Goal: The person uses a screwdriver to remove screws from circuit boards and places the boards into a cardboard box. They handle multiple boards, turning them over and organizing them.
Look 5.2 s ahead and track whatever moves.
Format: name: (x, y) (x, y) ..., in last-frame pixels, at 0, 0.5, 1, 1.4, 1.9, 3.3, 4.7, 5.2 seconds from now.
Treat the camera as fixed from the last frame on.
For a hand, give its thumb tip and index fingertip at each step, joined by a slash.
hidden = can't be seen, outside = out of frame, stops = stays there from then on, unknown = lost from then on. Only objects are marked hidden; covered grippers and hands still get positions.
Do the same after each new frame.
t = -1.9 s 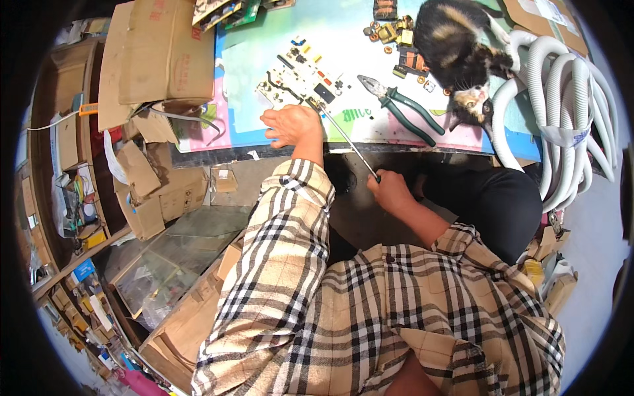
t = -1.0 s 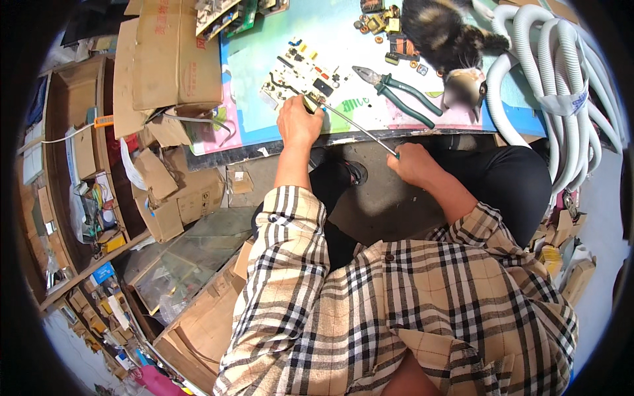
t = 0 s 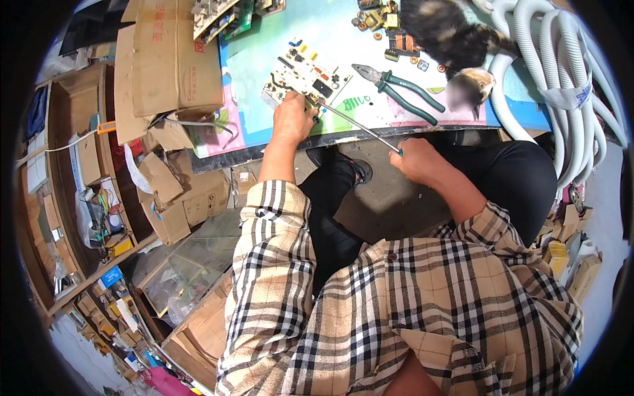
long green-handled screwdriver: (376, 137) (371, 137) (367, 139) (362, 141) (364, 146) (376, 128) (375, 103) (374, 72)
left hand: (314, 111)/(304, 106) (316, 111)/(305, 104) (288, 99)/(278, 109) (278, 97)/(269, 120) (283, 100)/(272, 118) (284, 95)/(270, 113) (306, 115)/(305, 97) (314, 118)/(302, 100)
right hand: (390, 157)/(402, 158) (382, 156)/(395, 168) (377, 156)/(385, 161) (374, 163)/(387, 178) (377, 164)/(386, 167) (386, 145)/(405, 145) (394, 120)/(407, 119) (390, 94)/(405, 89)

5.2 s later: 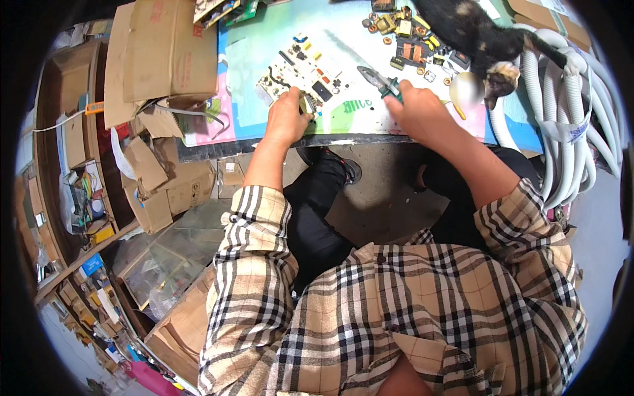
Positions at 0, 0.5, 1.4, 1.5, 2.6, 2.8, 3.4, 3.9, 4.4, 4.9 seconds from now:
long green-handled screwdriver: (376, 77) (378, 67) (372, 124) (372, 124) (370, 118) (366, 122) (365, 119) (370, 129) (358, 137) (343, 105)
left hand: (308, 116)/(298, 97) (315, 112)/(302, 93) (306, 103)/(303, 104) (306, 103)/(303, 103) (306, 105)/(299, 98) (304, 108)/(299, 109) (306, 107)/(301, 108) (302, 112)/(297, 113) (304, 114)/(302, 114) (306, 114)/(304, 114)
right hand: (390, 100)/(405, 97) (394, 98)/(401, 86) (396, 145)/(400, 135) (397, 146)/(400, 134) (385, 125)/(382, 135) (384, 135)/(383, 132) (388, 140)/(385, 125) (389, 145)/(387, 135) (374, 147)/(376, 145) (369, 143)/(372, 142)

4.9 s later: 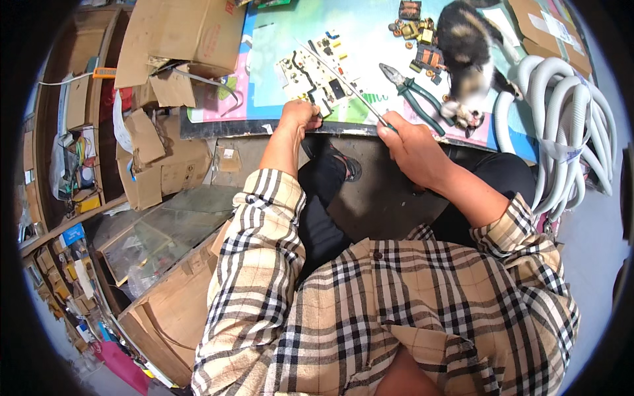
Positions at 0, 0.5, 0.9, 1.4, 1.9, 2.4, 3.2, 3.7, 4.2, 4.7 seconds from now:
long green-handled screwdriver: (363, 100) (376, 136) (376, 137) (371, 135) (361, 140) (346, 138) (357, 131) (434, 69) (333, 36) (285, 113)
small yellow and black transformer: (321, 105) (323, 104) hidden hidden hidden hidden (326, 107) (393, 50) hidden hidden
left hand: (317, 107)/(316, 107) (325, 106)/(318, 107) (319, 108)/(309, 110) (318, 108)/(307, 109) (318, 106)/(304, 107) (322, 107)/(310, 107) (324, 104)/(309, 108) (378, 58)/(381, 60) (252, 89)/(256, 89) (279, 88)/(298, 92)
right hand: (383, 139)/(385, 139) (391, 160)/(398, 159) (393, 160)/(401, 156) (390, 157)/(396, 151) (373, 162)/(381, 158) (348, 167)/(359, 165) (362, 146)/(368, 157) (427, 83)/(424, 91) (326, 70)/(339, 72) (300, 148)/(310, 130)

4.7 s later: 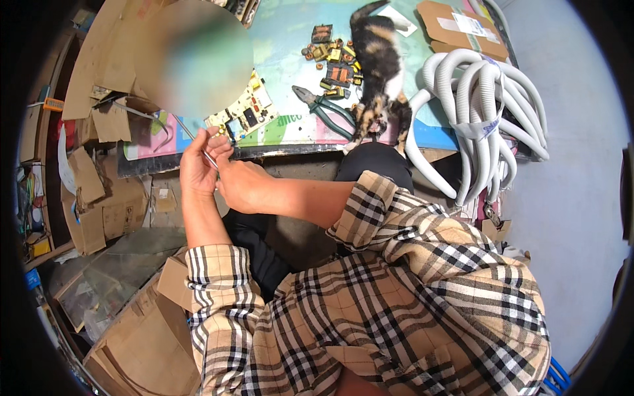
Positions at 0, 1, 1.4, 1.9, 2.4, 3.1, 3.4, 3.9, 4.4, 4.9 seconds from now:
cream circuit board: (241, 109) (241, 109) (241, 109) (241, 109) (241, 109) (234, 109) (233, 109) (225, 107) stops
long green-handled screwdriver: (205, 153) (198, 151) (203, 134) (208, 132) (193, 146) (292, 95) (294, 103) (295, 103) (275, 110) (263, 126)
calico kitten: (379, 71) (378, 65) outside outside stops
left hand: (198, 128)/(216, 129) (196, 129)/(211, 129) (206, 116)/(221, 119) (204, 114)/(219, 114) (196, 129)/(213, 127) (211, 135)/(217, 143) (218, 136)/(221, 143) (208, 128)/(208, 133) (211, 127)/(213, 125) (211, 127)/(213, 125)
right hand: (223, 187)/(230, 167) (421, 125)/(426, 132) unknown

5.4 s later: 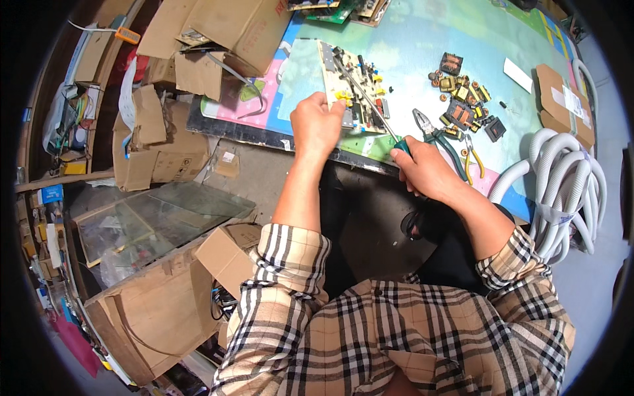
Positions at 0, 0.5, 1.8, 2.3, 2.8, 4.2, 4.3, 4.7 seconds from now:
cream circuit board: (352, 89) (372, 75) (345, 68) (334, 71) (304, 83) (301, 66) (303, 69) (335, 50)
long green-handled screwdriver: (383, 121) (403, 130) (376, 129) (375, 132) (376, 134) (403, 100) (405, 91) (434, 41)
left hand: (343, 104)/(336, 108) (388, 102)/(371, 98) (293, 86)/(299, 84) (285, 85)/(291, 85) (279, 78)/(284, 81) (252, 93)/(260, 86) (253, 95)/(259, 84) (274, 95)/(280, 66)
right hand: (395, 152)/(405, 160) (404, 157)/(412, 167) (397, 171)/(408, 172) (395, 172)/(408, 174) (396, 173)/(408, 175) (411, 143)/(423, 145) (410, 130)/(424, 132) (427, 47)/(414, 61)

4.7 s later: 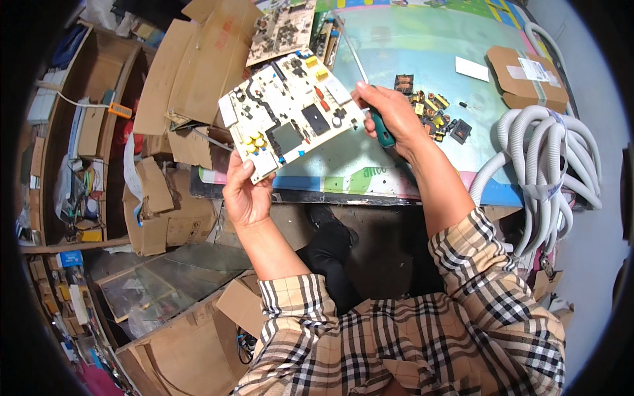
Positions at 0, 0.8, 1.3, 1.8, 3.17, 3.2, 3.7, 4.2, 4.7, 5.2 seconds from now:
cream circuit board: (289, 112) (286, 89) (283, 89) (286, 90) (283, 92) (283, 92) (284, 88) (287, 84) (277, 100) (277, 119)
long green-handled screwdriver: (365, 78) (369, 54) (363, 53) (365, 52) (372, 51) (371, 51) (378, 50) (382, 45) (364, 52) (365, 51)
left hand: (246, 166)/(245, 140) (253, 153)/(250, 134) (253, 148)/(251, 133) (250, 150)/(247, 130) (251, 176)/(239, 132) (250, 175)/(238, 131) (249, 160)/(243, 134) (256, 145)/(255, 129) (256, 131)/(225, 127) (244, 134)/(223, 137)
right hand: (358, 87)/(354, 102) (360, 103)/(363, 93) (355, 105)/(359, 96) (355, 104)/(357, 92) (363, 99)/(361, 88) (363, 99)/(361, 88) (364, 98)/(365, 86) (364, 99)/(367, 87) (353, 113)/(358, 102) (353, 113)/(359, 102)

